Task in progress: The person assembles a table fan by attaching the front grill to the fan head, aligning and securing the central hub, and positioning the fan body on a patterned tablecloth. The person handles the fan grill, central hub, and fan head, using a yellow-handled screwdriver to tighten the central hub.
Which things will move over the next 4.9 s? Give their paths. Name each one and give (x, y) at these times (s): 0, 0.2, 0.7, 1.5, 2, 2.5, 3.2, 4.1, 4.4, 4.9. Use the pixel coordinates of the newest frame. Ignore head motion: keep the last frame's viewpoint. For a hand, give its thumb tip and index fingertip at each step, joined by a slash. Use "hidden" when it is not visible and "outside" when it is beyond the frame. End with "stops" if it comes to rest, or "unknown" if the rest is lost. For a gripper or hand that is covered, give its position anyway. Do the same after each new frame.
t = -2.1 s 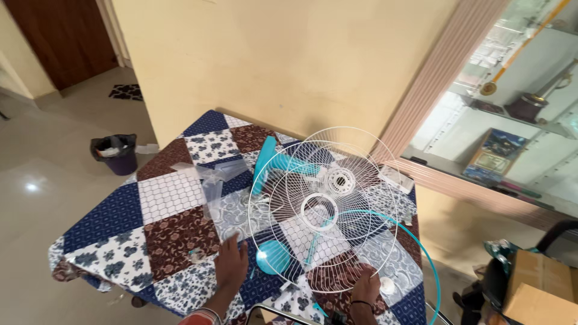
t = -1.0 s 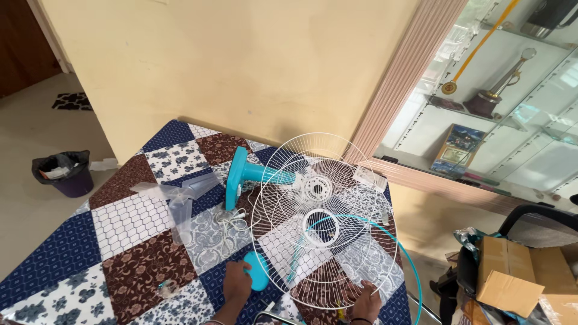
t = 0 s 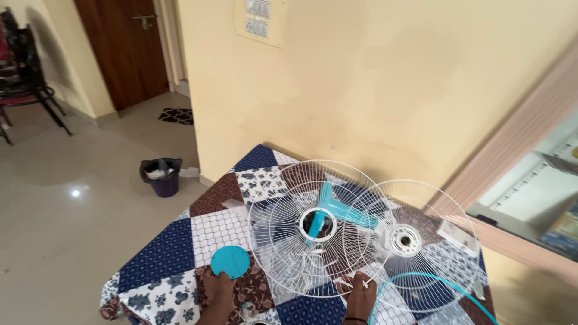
white wire front fan grill: (318, 225) (313, 218) (291, 199) (257, 197) (253, 197) stops
round teal hub cap: (230, 262) (228, 255) (259, 231) (231, 219) (235, 217) (231, 218) (254, 213) (247, 197) stops
left hand: (222, 271)/(214, 269) (217, 264)/(218, 263) (244, 235)/(244, 239) (216, 214)/(219, 218) (221, 214)/(224, 217) (219, 212)/(217, 214) (242, 214)/(241, 209) (252, 210)/(254, 206) (273, 216)/(276, 211) (316, 237)/(319, 227)
right hand: (358, 273)/(359, 274) (347, 255)/(351, 259) (323, 229)/(327, 229) (287, 231)/(296, 230) (292, 240)/(297, 237) (282, 241)/(285, 238) (292, 216)/(295, 213) (305, 227)/(308, 223) (325, 248)/(328, 245) (369, 270)/(373, 263)

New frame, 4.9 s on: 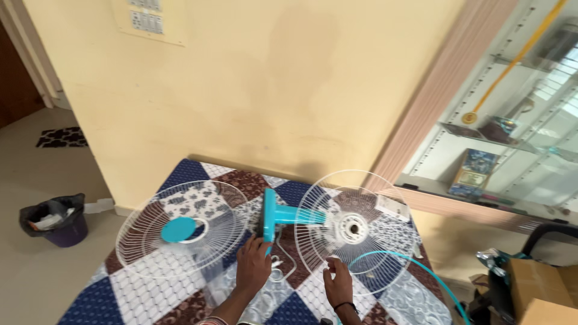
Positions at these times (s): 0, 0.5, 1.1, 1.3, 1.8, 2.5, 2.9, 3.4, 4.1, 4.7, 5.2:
teal table fan body with rear grill: (329, 219) (329, 219) (329, 219) (327, 218) (326, 218) (327, 233) (331, 242) (330, 244) (327, 258) (329, 265) (321, 273)
left hand: (268, 257)/(269, 244) (317, 267)/(316, 250) (325, 272)/(321, 252) (320, 271)/(316, 253) (317, 276)/(315, 259) (313, 303)/(309, 282) (303, 301)/(289, 276) (301, 287)/(296, 277) (311, 294)/(305, 301) (333, 281)/(330, 259) (355, 290)/(350, 269)
right hand: (326, 271)/(328, 262) (368, 281)/(377, 266) (387, 283)/(404, 280) (389, 271)/(408, 266) (386, 268)/(390, 271) (389, 294)/(386, 305) (398, 306)/(392, 309) (397, 312)/(390, 315) (408, 300)/(402, 310) (412, 324)/(427, 298) outside/(411, 307)

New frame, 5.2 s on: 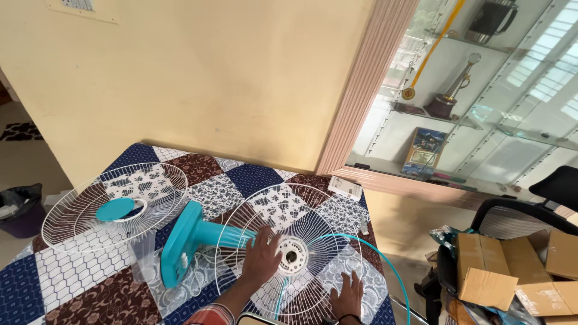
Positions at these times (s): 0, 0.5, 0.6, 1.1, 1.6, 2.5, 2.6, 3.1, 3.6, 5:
left hand: (281, 253)/(278, 234) (291, 267)/(299, 248) (289, 265)/(297, 247) (291, 258)/(293, 251) (285, 269)/(291, 256) (292, 265)/(291, 262) (291, 264)/(292, 259) (245, 247)/(247, 233) (194, 259)/(179, 250) (211, 250)/(207, 226)
right hand: (333, 289)/(343, 270) (334, 285)/(346, 270) (333, 283)/(345, 269) (327, 290)/(338, 276) (330, 286)/(351, 271) (340, 282)/(356, 266) (337, 280)/(349, 264) (295, 268)/(305, 251) (283, 277)/(296, 255) (333, 287)/(366, 272)

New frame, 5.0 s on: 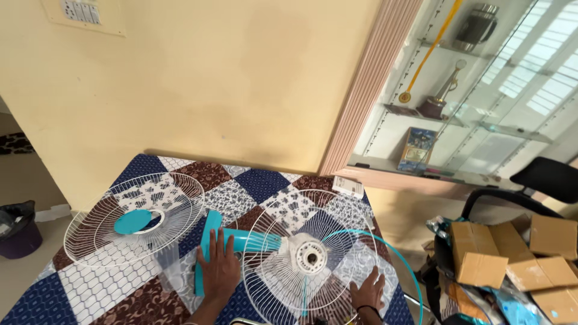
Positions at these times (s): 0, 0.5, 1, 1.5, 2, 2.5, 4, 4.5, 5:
teal table fan body with rear grill: (284, 246) (286, 241) (286, 227) (294, 227) (297, 229) (298, 231) (289, 229) (290, 224) (297, 222)
left hand: (235, 257)/(230, 234) (230, 269)/(216, 251) (216, 249)/(201, 251) (244, 256)/(226, 258) (255, 257)/(229, 254) (234, 240)/(228, 232) (233, 237)/(231, 240) (255, 240)/(254, 245) (260, 238)/(262, 243)
right hand: (350, 283)/(378, 265) (354, 265)/(376, 263) (355, 246)/(364, 248) (353, 244)/(364, 247) (349, 227)/(367, 228) (335, 244)/(338, 257) (255, 292)/(266, 271) (283, 282)/(293, 264) (300, 271)/(306, 250)

